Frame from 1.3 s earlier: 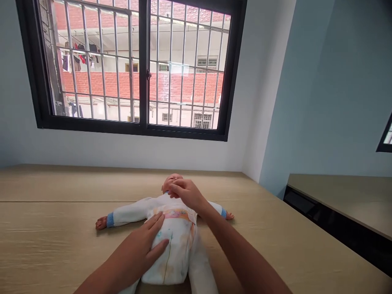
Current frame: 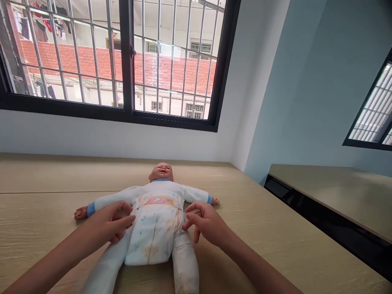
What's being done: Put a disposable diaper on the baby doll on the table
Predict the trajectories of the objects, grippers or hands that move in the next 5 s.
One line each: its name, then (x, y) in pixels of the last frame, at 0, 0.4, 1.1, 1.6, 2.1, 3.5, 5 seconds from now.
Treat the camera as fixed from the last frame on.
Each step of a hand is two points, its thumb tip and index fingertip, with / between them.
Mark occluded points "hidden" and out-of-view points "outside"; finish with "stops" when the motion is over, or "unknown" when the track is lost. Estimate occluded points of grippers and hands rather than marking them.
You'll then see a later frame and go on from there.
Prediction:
left hand: (139, 213)/(134, 215) (147, 215)/(144, 202) unknown
right hand: (186, 214)/(186, 215) (187, 207)/(178, 207) (188, 209)/(179, 213) (184, 216)/(172, 213) (180, 218)/(180, 217) (183, 221)/(186, 230) (182, 221)/(173, 207)

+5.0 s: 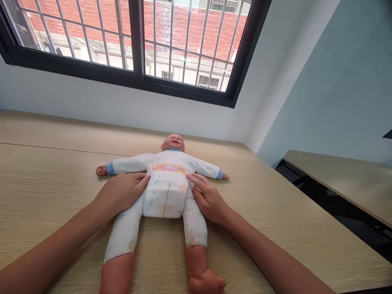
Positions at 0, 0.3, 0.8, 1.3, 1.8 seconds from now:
left hand: (151, 174)/(151, 179) (148, 176)/(146, 183) (145, 178)/(141, 184) (141, 180)/(133, 190) (141, 181)/(133, 189)

